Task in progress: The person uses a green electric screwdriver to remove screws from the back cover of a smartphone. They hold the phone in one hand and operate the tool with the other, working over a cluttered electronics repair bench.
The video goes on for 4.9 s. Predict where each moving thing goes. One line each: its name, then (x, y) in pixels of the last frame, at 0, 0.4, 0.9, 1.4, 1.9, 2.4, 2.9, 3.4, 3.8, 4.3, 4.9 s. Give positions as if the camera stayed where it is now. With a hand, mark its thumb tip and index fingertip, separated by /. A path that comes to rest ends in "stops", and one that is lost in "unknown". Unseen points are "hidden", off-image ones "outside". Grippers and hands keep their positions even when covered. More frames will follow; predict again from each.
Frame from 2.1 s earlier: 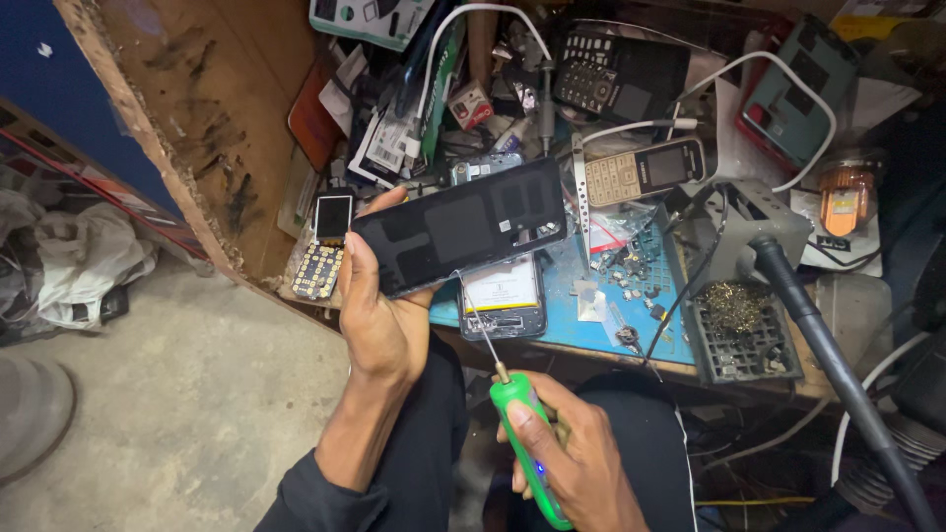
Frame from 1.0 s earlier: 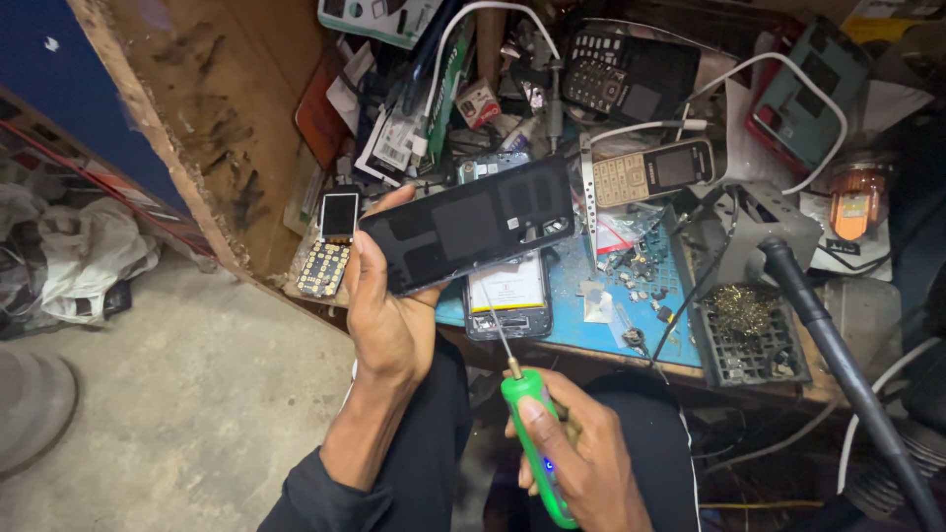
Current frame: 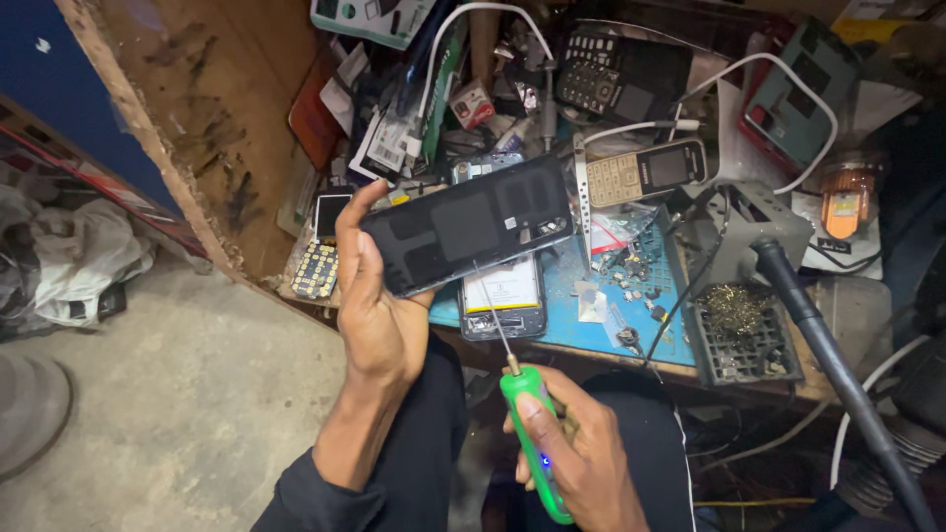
left hand: (358, 232)/(379, 185) (342, 232)/(379, 210) (344, 230)/(393, 191) (342, 238)/(390, 200) (342, 240)/(392, 202) (344, 244)/(394, 206) stops
right hand: (524, 401)/(508, 373) (523, 402)/(508, 374) (516, 408)/(500, 377) (511, 410)/(498, 383) (509, 414)/(496, 379) (507, 415)/(497, 381) (506, 416)/(496, 380) (514, 409)/(503, 378) (505, 413)/(496, 384) stops

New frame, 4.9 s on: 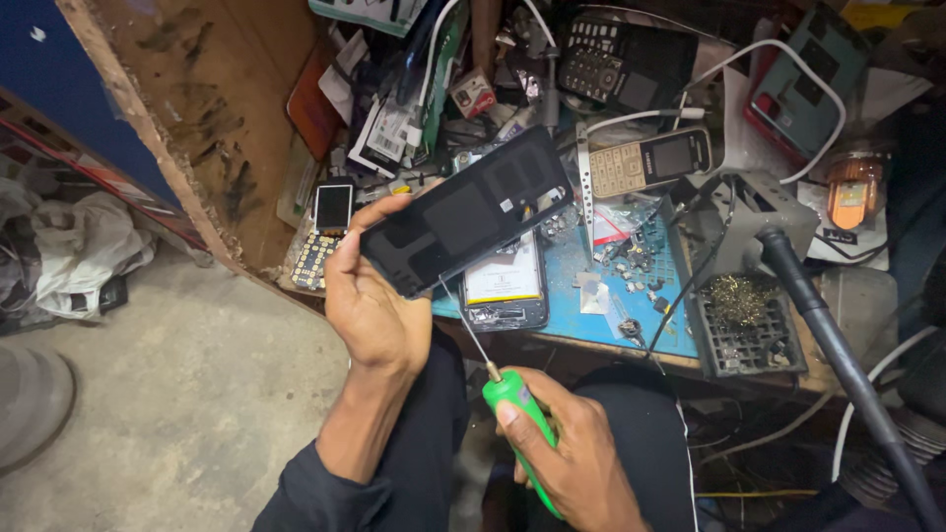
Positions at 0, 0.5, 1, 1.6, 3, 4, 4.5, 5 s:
right hand: (503, 409)/(495, 375) (496, 416)/(491, 384) (493, 418)/(489, 383) (499, 413)/(494, 380) (490, 415)/(486, 381) stops

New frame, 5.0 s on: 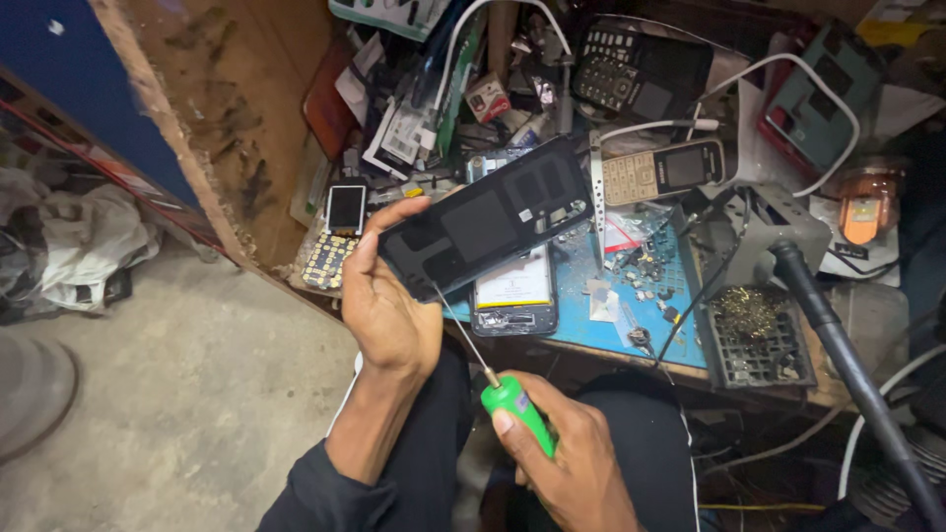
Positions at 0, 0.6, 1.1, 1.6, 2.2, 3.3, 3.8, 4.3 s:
black smartphone back cover: (485, 219) (480, 217) (478, 216) (484, 221) (492, 226) (500, 235) stops
left hand: (365, 234)/(418, 200) (364, 236)/(418, 201) (361, 233)/(414, 199) (365, 235)/(417, 203) (371, 234)/(425, 202) (380, 232)/(436, 207) stops

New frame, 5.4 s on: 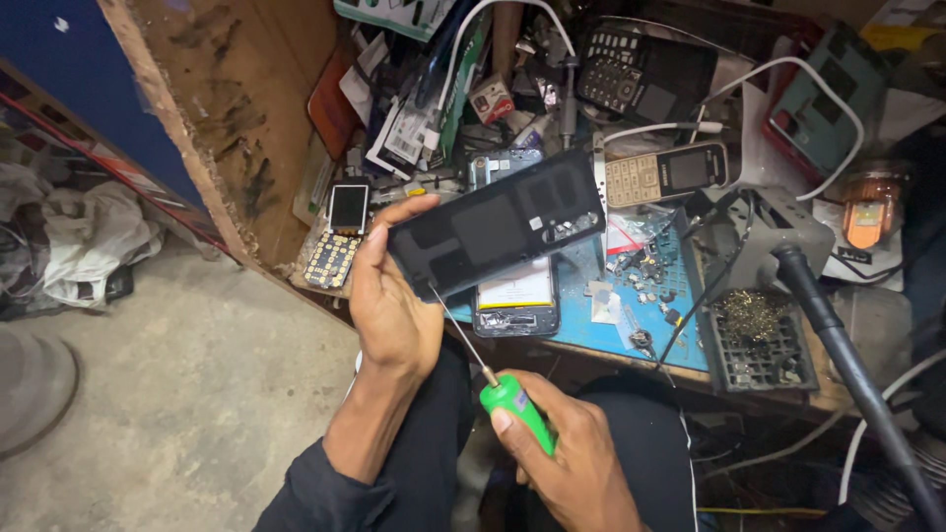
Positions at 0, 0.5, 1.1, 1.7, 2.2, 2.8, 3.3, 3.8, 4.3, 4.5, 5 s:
black smartphone back cover: (495, 225) (484, 216) (476, 217) stops
green electric screwdriver: (523, 424) (559, 418) (566, 421) (554, 424) (550, 424) (558, 422) (552, 422) (556, 421) stops
left hand: (373, 229)/(423, 200) (358, 220)/(417, 192) (345, 221)/(413, 189) stops
right hand: (497, 413)/(493, 380) (545, 385)/(539, 352) (553, 389)/(545, 361) (540, 393)/(537, 358) (535, 398)/(536, 360) (544, 390)/(540, 357) (537, 393)/(536, 358) (541, 393)/(542, 357) stops

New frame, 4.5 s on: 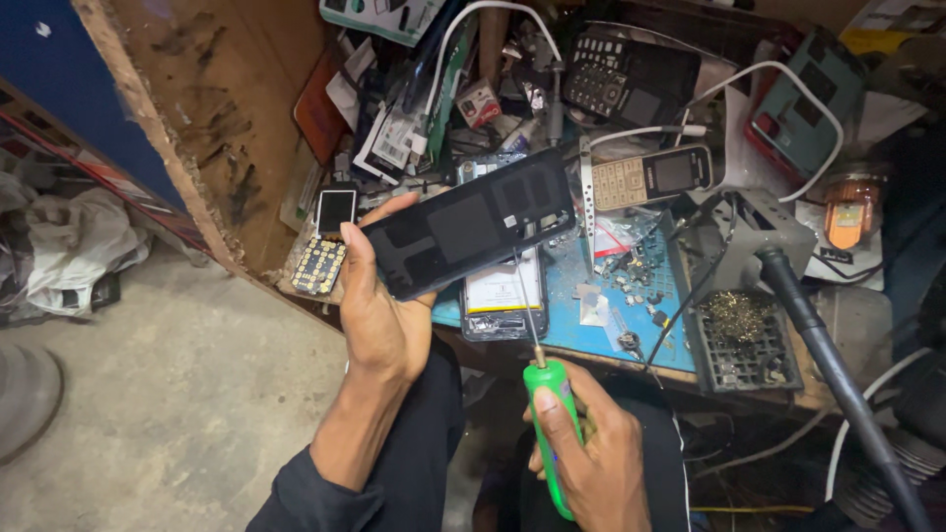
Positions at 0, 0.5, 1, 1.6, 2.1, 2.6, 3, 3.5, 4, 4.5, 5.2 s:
right hand: (542, 394)/(537, 362) (540, 396)/(538, 362) (560, 392)/(547, 367) (558, 393)/(544, 371) (562, 393)/(548, 372) (559, 392)/(545, 374) (563, 392)/(550, 365) (555, 394)/(545, 364) (562, 391)/(551, 366) (548, 394)/(543, 362) (552, 394)/(548, 362)

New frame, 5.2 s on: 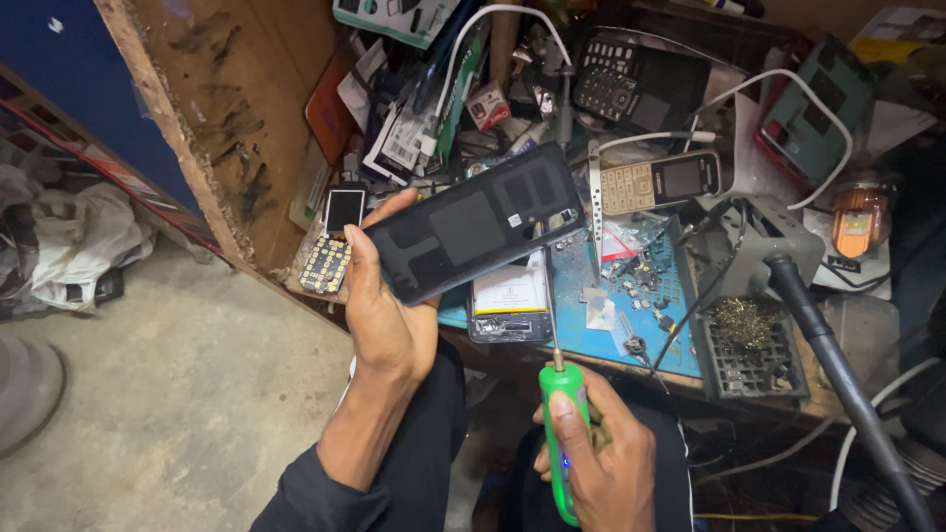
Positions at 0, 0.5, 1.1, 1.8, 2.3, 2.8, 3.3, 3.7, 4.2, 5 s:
green electric screwdriver: (566, 432) (564, 430) (562, 433) (566, 433) (551, 436) (547, 435) (547, 434) (555, 434) (568, 432) (576, 432)
right hand: (556, 398)/(552, 365) (553, 401)/(551, 363) (550, 398)/(547, 365) (552, 392)/(553, 367) (535, 404)/(535, 372) (530, 407)/(532, 371) (532, 404)/(531, 370) (539, 400)/(538, 367) (560, 395)/(551, 366) (576, 394)/(558, 377)

